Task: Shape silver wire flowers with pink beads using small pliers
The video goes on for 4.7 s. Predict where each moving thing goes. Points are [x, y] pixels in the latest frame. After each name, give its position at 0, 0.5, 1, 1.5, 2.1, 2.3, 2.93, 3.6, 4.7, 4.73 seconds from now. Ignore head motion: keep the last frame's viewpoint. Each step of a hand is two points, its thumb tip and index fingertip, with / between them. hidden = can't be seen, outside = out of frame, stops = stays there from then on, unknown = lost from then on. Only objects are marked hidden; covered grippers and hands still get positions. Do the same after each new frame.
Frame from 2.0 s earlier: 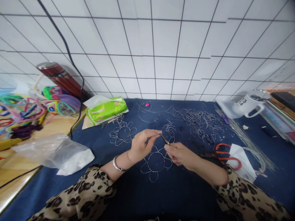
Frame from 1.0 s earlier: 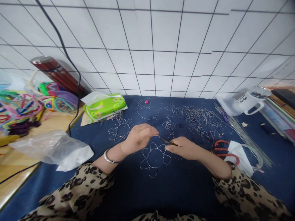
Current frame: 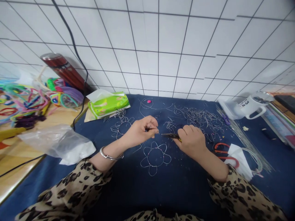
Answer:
small pliers: [172, 136] [170, 135] [173, 130] [173, 121] [169, 121] [170, 122] [166, 124] [174, 125] stops
short silver wire piece: [158, 133] [160, 134] [164, 129] [165, 114] [163, 115] [164, 116] [160, 117] [165, 123] stops
left hand: [157, 131]/[157, 128] [161, 131]/[159, 128] [164, 127]/[161, 125] [164, 113]/[163, 113] [163, 113]/[161, 113] [161, 113]/[163, 112] [159, 112]/[163, 113] [164, 113]/[167, 116] [166, 116]/[167, 120] [166, 116]/[167, 120]
right hand: [174, 136]/[182, 137] [173, 137]/[180, 137] [176, 133]/[184, 134] [172, 123]/[180, 126] [168, 123]/[173, 128] [168, 124]/[173, 129] [165, 126]/[169, 130] [172, 127]/[181, 127] stops

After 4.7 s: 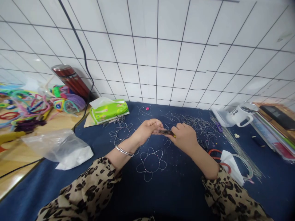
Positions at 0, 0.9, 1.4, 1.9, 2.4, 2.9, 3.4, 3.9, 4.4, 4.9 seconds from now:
small pliers: [168, 132] [162, 139] [171, 131] [169, 131] stops

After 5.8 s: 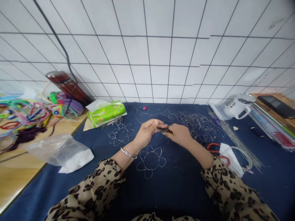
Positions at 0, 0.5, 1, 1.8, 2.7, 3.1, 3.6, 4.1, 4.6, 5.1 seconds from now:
small pliers: [166, 130] [167, 129] [167, 132] [167, 130] [165, 131] [162, 134] [161, 133] [162, 133] [160, 134] [160, 136]
short silver wire piece: [158, 127] [158, 126] [157, 127] [160, 127] [158, 127] [155, 130] [155, 130] [154, 129] [153, 131] [145, 146]
left hand: [159, 122]/[163, 123] [155, 119]/[160, 121] [156, 120]/[161, 122] [160, 123]/[165, 123] [158, 126]/[159, 128] [154, 131]/[156, 130] [155, 132]/[156, 131] [155, 132]/[154, 131] [153, 133]/[153, 133] [144, 145]/[145, 147]
right hand: [164, 133]/[170, 133] [165, 133]/[172, 135] [164, 135]/[171, 136] [164, 133]/[171, 136] [162, 135]/[170, 138] [160, 137]/[168, 142] [159, 136]/[165, 143] [159, 136]/[165, 143] [157, 138]/[167, 142] [157, 139]/[169, 142]

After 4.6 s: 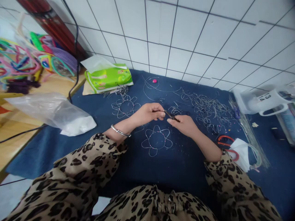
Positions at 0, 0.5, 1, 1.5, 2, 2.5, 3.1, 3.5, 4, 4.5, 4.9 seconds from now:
small pliers: [171, 117] [172, 119] [171, 122] [171, 122] [177, 115] [176, 117] [176, 118] [174, 121] [175, 120] [174, 119] [180, 114]
silver wire flower: [157, 141] [157, 141] [157, 141] [157, 141] [156, 139] [157, 139] [158, 133] [159, 133] [161, 135] [160, 133] [162, 133]
short silver wire piece: [165, 112] [154, 126] [152, 130] [151, 130] hidden hidden hidden hidden hidden hidden hidden
left hand: [165, 114]/[165, 114] [152, 125]/[153, 127] [150, 129]/[150, 129] [149, 128]/[149, 130] [153, 130]/[153, 128] [155, 129]/[152, 130] [155, 128]/[155, 126] [152, 127]/[156, 125] [153, 125]/[158, 122] [151, 126]/[152, 123] [159, 128]/[164, 132]
right hand: [168, 120]/[177, 126] [168, 121]/[180, 126] [167, 125]/[178, 129] [167, 124]/[178, 129] [173, 119]/[177, 125] [172, 120]/[177, 126] [172, 121]/[180, 127] [170, 124]/[180, 129] [170, 124]/[180, 128] [171, 123]/[180, 128] [176, 117]/[178, 124]

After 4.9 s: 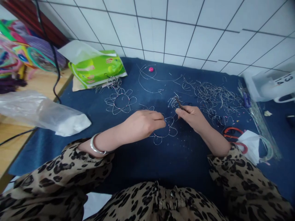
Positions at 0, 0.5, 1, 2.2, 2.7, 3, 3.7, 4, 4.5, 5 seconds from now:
small pliers: [181, 107] [184, 105] [181, 107] [178, 111] [176, 116] [174, 117] [177, 116] [177, 117] [171, 120] [172, 120]
silver wire flower: [162, 128] [164, 131] [154, 141] [153, 137] [157, 131] [157, 130] [155, 130] [156, 127] [160, 132] [161, 134]
left hand: [158, 124]/[164, 128] [172, 127]/[173, 133] [152, 129]/[156, 127] [151, 128]/[152, 129] [148, 123]/[150, 125] [147, 122]/[150, 124] [147, 121]/[152, 120] [148, 120]/[149, 120] [150, 126]/[153, 128] [159, 127]/[164, 120]
right hand: [177, 110]/[179, 118] [180, 108]/[181, 116] [178, 111]/[181, 119] [174, 115]/[183, 122] [170, 120]/[178, 126] [169, 121]/[175, 128] [170, 120]/[177, 126] [170, 121]/[180, 127] [168, 124]/[179, 129] [170, 125]/[176, 129]

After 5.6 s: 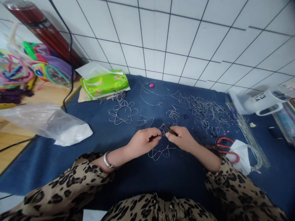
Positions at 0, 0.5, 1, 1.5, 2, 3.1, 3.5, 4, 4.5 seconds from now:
silver wire flower: [160, 144] [160, 145] [159, 144] [158, 144] [157, 141] [154, 138] [155, 140] [156, 143] [157, 146]
left hand: [159, 137]/[162, 137] [155, 136]/[157, 138] [153, 135]/[156, 136] [154, 134]/[155, 136] [155, 134]/[158, 133] [152, 132]/[156, 134] [153, 131]/[155, 132] [155, 133]/[158, 134] [156, 137]/[159, 140]
right hand: [168, 135]/[175, 138] [171, 133]/[179, 138] [172, 132]/[176, 136] [169, 134]/[175, 136] [167, 133]/[175, 138] [170, 133]/[177, 133] [177, 132]/[182, 133] [180, 130]/[182, 131] [176, 132]/[178, 132]

